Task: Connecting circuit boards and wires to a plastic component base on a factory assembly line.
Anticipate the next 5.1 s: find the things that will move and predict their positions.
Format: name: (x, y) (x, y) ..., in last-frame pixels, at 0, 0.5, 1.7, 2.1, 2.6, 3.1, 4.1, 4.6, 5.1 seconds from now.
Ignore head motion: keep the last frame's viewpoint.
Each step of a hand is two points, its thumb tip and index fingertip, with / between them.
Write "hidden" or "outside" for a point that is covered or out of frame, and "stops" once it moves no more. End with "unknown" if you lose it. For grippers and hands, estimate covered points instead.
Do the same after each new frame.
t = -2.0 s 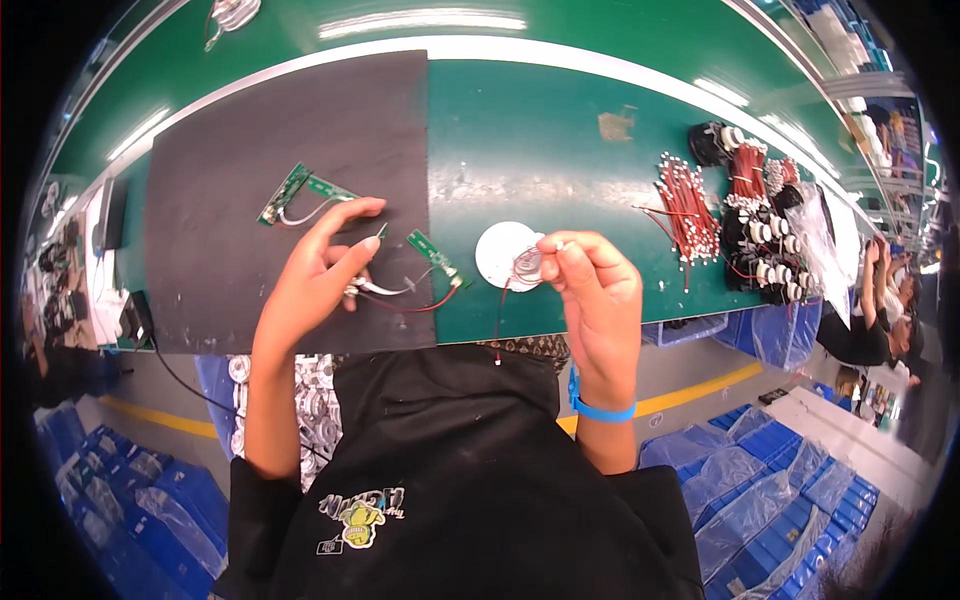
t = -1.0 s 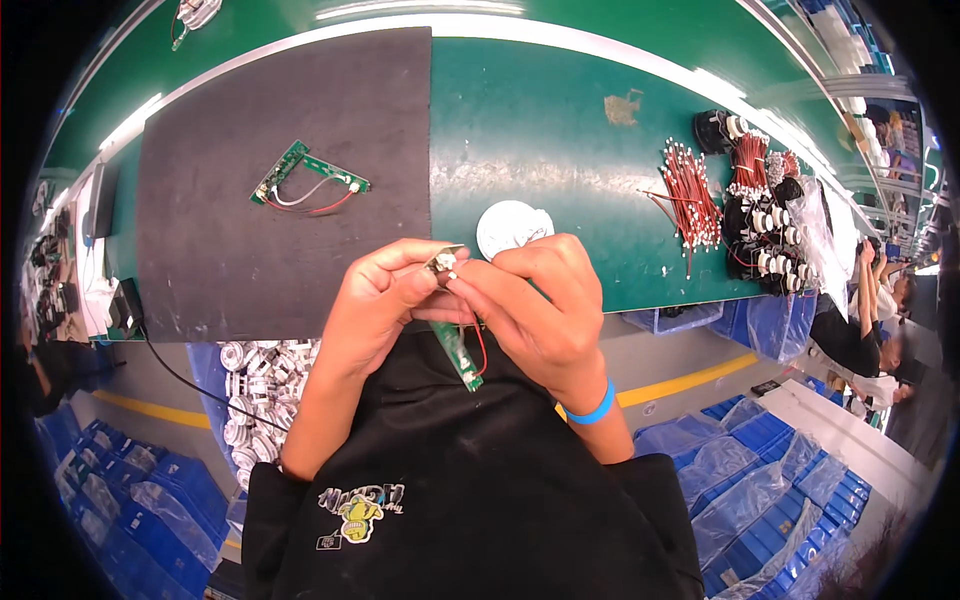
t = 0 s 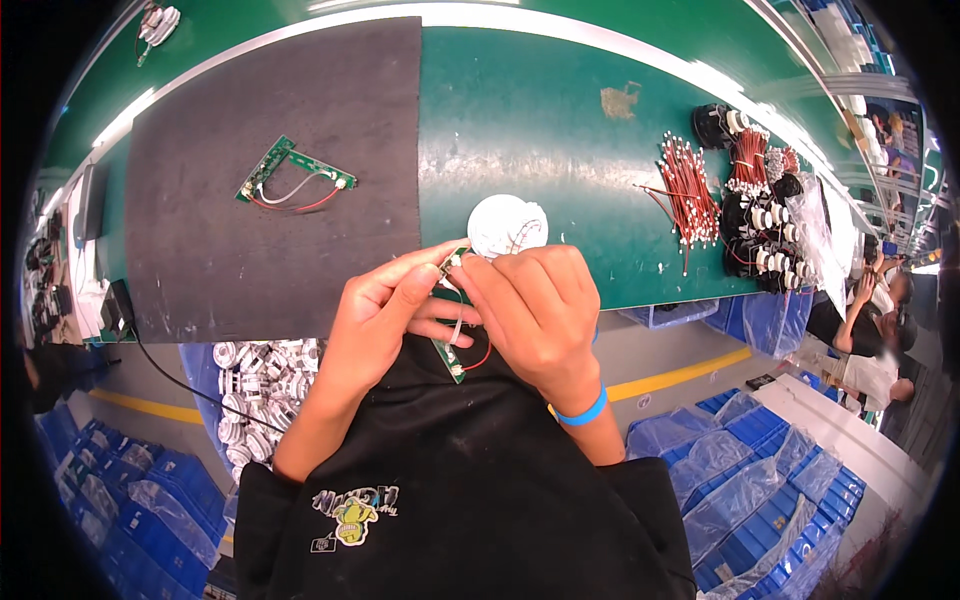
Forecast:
green circuit board pair with wires: (453, 315) (435, 327) (455, 308) (456, 318) (454, 322) (420, 240) outside stops
white round plastic base with wires: (507, 226) (507, 226) (507, 226) (507, 226) (507, 226) (492, 211) outside stops
green circuit board pair with wires: (294, 172) (294, 172) (294, 172) (294, 172) (294, 172) (294, 172) (293, 192) (294, 217) (282, 270)
left hand: (426, 261)/(462, 246) (428, 280)/(463, 271) (449, 266)/(476, 226) (460, 288)/(484, 243) (461, 293)/(482, 245) (433, 155)/(485, 135) (247, 212)/(270, 132) (277, 271)/(268, 202) (206, 271)/(188, 240)
right hand: (478, 283)/(482, 262) (470, 290)/(472, 272) (511, 299)/(516, 292) (490, 290)/(497, 276) (485, 287)/(494, 276) (536, 280)/(556, 249) (645, 200)/(657, 185) (737, 158)/(734, 151) (662, 163)/(655, 151)

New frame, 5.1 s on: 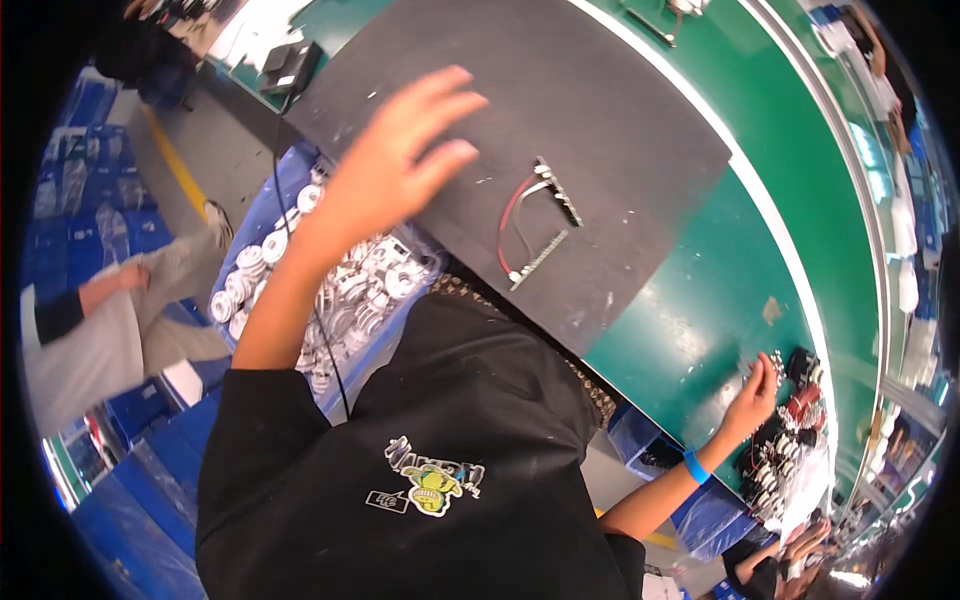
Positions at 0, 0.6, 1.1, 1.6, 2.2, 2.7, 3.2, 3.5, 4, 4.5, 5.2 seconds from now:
green circuit board pair with wires: (537, 220) (537, 220) (537, 220) (646, 340) (610, 366) (541, 296) (549, 285) (557, 306) (577, 323) (567, 333) (559, 335)
white round plastic base with wires: hidden hidden (207, 258) (620, 243) (670, 271) stops
left hand: (465, 145)/(472, 105) (384, 224)/(364, 200) (194, 262)/(204, 247) (594, 285)/(606, 174) (614, 351)/(646, 323) (538, 285)/(564, 271) (553, 238)/(580, 256) (577, 254)/(599, 271) (595, 284)/(615, 285) (591, 299)/(608, 294) (595, 301)/(600, 290)
right hand: (759, 366)/(760, 355) (576, 286)/(572, 252) (623, 303)/(639, 288) (653, 369)/(666, 351) (616, 372)/(618, 348) (586, 318)/(613, 330) (649, 356)/(672, 349) (632, 328)/(637, 312) (592, 328)/(602, 311) (593, 329)/(609, 316) (596, 326)/(612, 319)

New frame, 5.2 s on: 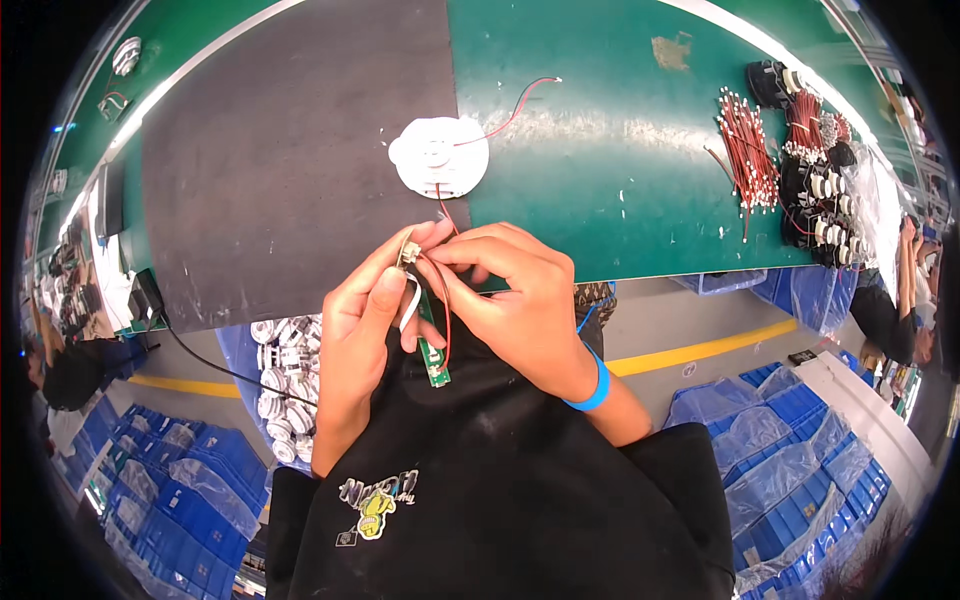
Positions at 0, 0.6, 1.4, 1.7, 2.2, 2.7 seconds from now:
green circuit board pair with wires: (420, 304) (403, 280) (431, 269) (429, 279) stops
left hand: (393, 263)/(423, 226) (374, 258)/(399, 213) (396, 242)/(435, 202) (403, 243)/(440, 210) (415, 243)/(448, 215) (416, 247)/(452, 217)
right hand: (443, 266)/(443, 249) (528, 175)/(523, 148) (481, 214)/(471, 188) (453, 240)/(441, 228) (455, 246)/(445, 234) (457, 249)/(446, 235)

